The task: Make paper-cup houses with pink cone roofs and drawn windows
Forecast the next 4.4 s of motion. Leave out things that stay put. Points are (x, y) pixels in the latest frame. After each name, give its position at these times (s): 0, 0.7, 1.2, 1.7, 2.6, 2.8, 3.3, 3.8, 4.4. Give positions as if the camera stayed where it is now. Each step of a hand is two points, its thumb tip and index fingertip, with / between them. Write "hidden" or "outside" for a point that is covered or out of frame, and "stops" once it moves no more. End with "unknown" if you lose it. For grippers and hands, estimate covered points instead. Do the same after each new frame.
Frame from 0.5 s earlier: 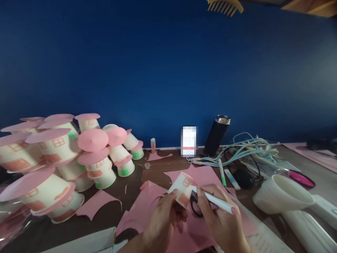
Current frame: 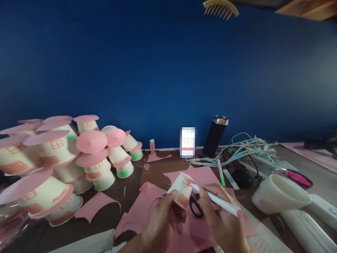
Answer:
white marker with pink end: (216, 200) (214, 199) (213, 199) (212, 200) (209, 201) (210, 201) (223, 203) (207, 190) (204, 192)
left hand: (176, 190)/(183, 202) (177, 191)/(186, 206) (177, 191)/(187, 207) (177, 191)/(186, 207) (177, 191)/(184, 203) (176, 191)/(184, 204) (175, 188)/(181, 198) (171, 191)/(177, 193) (178, 193)/(184, 196)
right hand: (202, 191)/(200, 192) (202, 191)/(199, 190) (201, 191)/(198, 193) (200, 192)/(197, 196) (197, 195)/(195, 195) (198, 196)/(195, 196) (208, 193)/(205, 185) (198, 182)/(194, 177) (189, 188)/(190, 181)

